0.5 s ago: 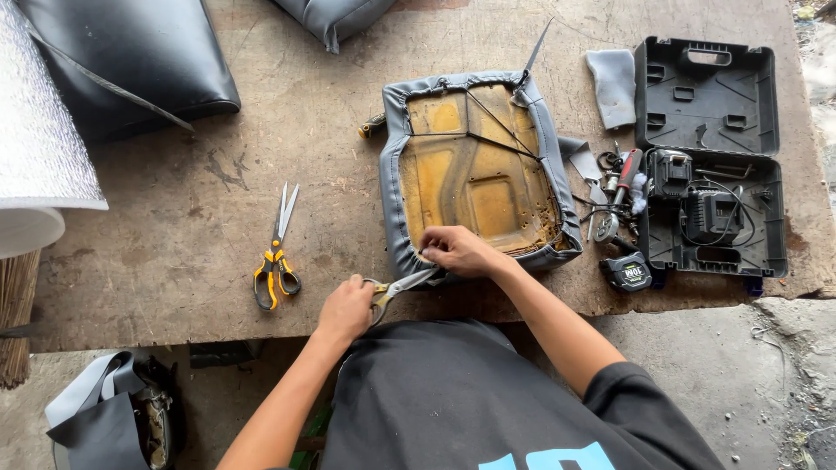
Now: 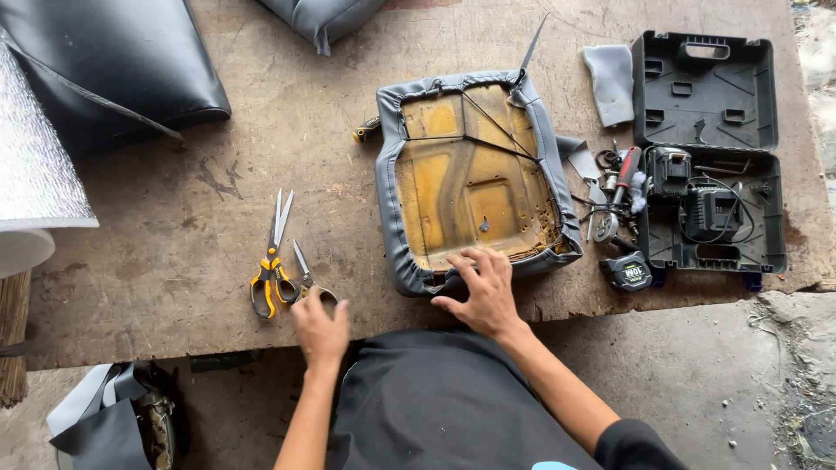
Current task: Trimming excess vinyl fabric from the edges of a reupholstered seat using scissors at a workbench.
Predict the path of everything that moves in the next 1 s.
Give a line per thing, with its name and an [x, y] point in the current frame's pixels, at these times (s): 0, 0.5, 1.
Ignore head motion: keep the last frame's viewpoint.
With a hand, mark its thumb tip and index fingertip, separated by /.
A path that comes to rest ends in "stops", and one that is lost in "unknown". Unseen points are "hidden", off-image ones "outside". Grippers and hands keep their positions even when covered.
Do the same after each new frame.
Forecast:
left hand: [346, 305]/[318, 288] [429, 287]/[386, 257] [421, 277]/[383, 258]

